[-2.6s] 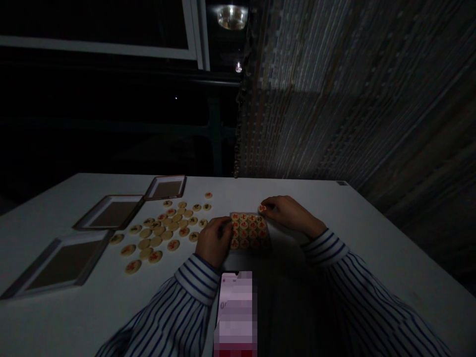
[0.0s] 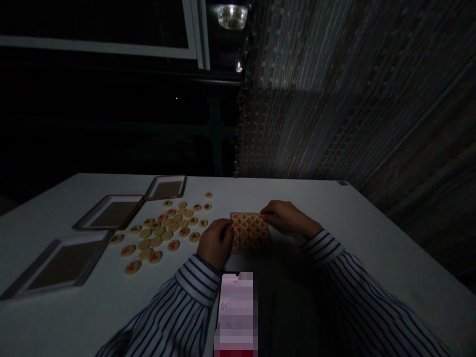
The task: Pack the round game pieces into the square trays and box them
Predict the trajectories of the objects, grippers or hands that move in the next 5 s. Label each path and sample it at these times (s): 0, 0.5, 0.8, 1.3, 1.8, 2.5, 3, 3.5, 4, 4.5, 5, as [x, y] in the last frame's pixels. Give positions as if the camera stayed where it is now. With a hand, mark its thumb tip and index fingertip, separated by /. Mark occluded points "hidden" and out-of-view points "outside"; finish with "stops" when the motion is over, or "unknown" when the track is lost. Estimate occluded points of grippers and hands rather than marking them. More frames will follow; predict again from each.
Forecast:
left hand: [230, 228]/[234, 222] [231, 228]/[234, 223] [231, 228]/[234, 223] [230, 228]/[233, 223] [232, 252]/[232, 235] [230, 253]/[234, 234] [230, 252]/[235, 233] [231, 251]/[235, 232] [230, 252]/[231, 233] [198, 244]/[195, 228] [145, 226]/[144, 214]
right hand: [265, 218]/[261, 216] [265, 218]/[261, 215] [265, 218]/[262, 215] [268, 213]/[263, 207] [276, 255]/[273, 227] [274, 256]/[269, 234] [274, 254]/[267, 234] [274, 252]/[267, 233] [277, 250]/[275, 229] [293, 223]/[285, 213] [251, 196]/[245, 192]

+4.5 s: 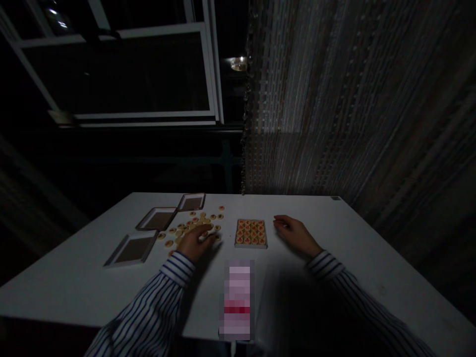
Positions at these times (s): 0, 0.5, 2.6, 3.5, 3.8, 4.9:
small square printed Chinese chess box lid: [192, 202] [192, 202] [192, 200] [197, 189] [200, 189] [227, 202]
left hand: [214, 236]/[212, 227] [184, 224]/[181, 218] [183, 200]/[183, 200] [183, 192]/[184, 190] [186, 194]/[186, 191] [212, 204]/[213, 202]
right hand: [276, 224]/[273, 218] [247, 206]/[245, 203] [202, 202]/[204, 203] [210, 190]/[209, 193] [213, 191]/[213, 195] [237, 213]/[233, 212]

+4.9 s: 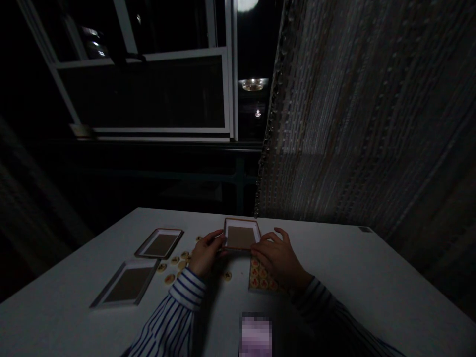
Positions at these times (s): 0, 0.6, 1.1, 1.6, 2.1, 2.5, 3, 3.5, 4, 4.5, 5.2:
small square printed Chinese chess box lid: [242, 235] [251, 235] [256, 236] [256, 237] [256, 242] [255, 250] [256, 260] [255, 263] [252, 257] [253, 256] [259, 261]
left hand: [224, 236]/[225, 232] [247, 244]/[244, 230] [247, 234]/[248, 225] [245, 235]/[248, 226] [246, 236]/[249, 229] [244, 237]/[247, 229] [253, 245]/[254, 234] [253, 245]/[256, 241] [246, 240]/[249, 234] [244, 238]/[246, 235] [249, 236]/[249, 232]
right hand: [255, 253]/[249, 249] [263, 247]/[258, 245] [273, 240]/[267, 238] [272, 239]/[267, 230] [268, 248]/[264, 233] [269, 249]/[263, 234] [269, 250]/[261, 239] [269, 248]/[263, 234] [270, 245]/[264, 230] [268, 243]/[262, 239] [270, 244]/[261, 238]

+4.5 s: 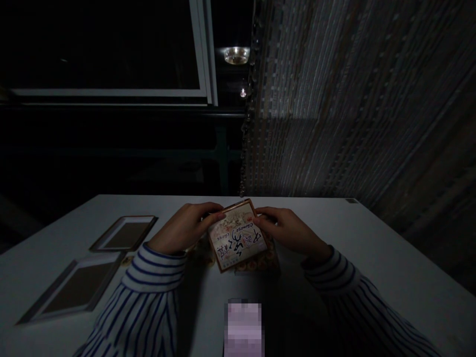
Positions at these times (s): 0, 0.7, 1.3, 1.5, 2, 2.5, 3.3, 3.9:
small square printed Chinese chess box lid: [237, 236] [244, 240] [248, 246] [248, 246] [249, 248] [246, 236] [248, 233] [245, 230]
left hand: [224, 215]/[228, 212] [231, 212]/[233, 208] [241, 219]/[244, 209] [241, 218]/[244, 211] [241, 218]/[244, 213] [231, 210]/[232, 209] [227, 211]/[227, 210] [239, 221]/[246, 214]
right hand: [255, 219]/[248, 215] [257, 220]/[247, 214] [255, 225]/[244, 216] [253, 225]/[245, 217] [256, 219]/[246, 220] [263, 211]/[256, 205] [265, 208]/[259, 201] [257, 214]/[252, 201]

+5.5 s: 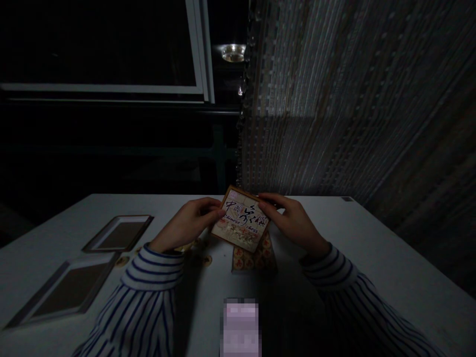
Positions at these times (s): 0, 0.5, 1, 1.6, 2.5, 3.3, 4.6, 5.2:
small square printed Chinese chess box lid: [242, 219] [240, 208] [236, 200] [244, 195] [250, 219] [245, 222] [248, 228] [248, 228]
left hand: [226, 211]/[228, 209] [221, 204]/[222, 203] [218, 198]/[219, 199] [224, 207]/[226, 204] [230, 239]/[232, 234] [226, 240]/[228, 239] [229, 248]/[228, 227] [226, 235]/[228, 219]
right hand: [263, 205]/[258, 196] [264, 201]/[262, 190] [258, 206]/[254, 198] [268, 200]/[261, 194] [272, 228]/[269, 214] [268, 252]/[265, 234] [272, 249]/[268, 234] [275, 241]/[269, 224]

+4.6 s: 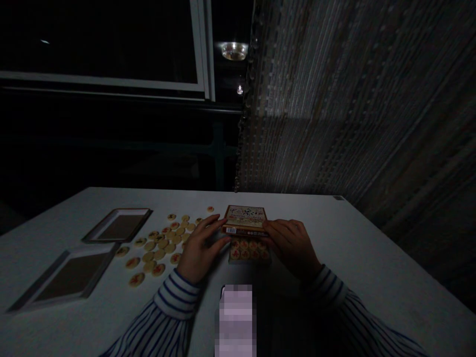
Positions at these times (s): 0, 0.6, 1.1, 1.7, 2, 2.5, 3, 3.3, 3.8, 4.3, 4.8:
small square printed Chinese chess box lid: [245, 220] [246, 219] [251, 210] [251, 206] [250, 207] [250, 208] [251, 209] stops
left hand: [227, 238]/[226, 219] [225, 225]/[226, 211] [231, 207]/[231, 199] [234, 197]/[233, 192] [235, 198]/[235, 193] [235, 199]/[235, 193] [236, 201]/[236, 196] [236, 202]/[236, 197] [236, 203]/[235, 199] stops
right hand: [266, 240]/[263, 226] [270, 231]/[265, 216] [277, 210]/[272, 196] [273, 198]/[269, 189] [272, 200]/[268, 191] [271, 202]/[266, 194] [270, 203]/[266, 196] [270, 204]/[266, 197] [270, 206]/[265, 199] stops

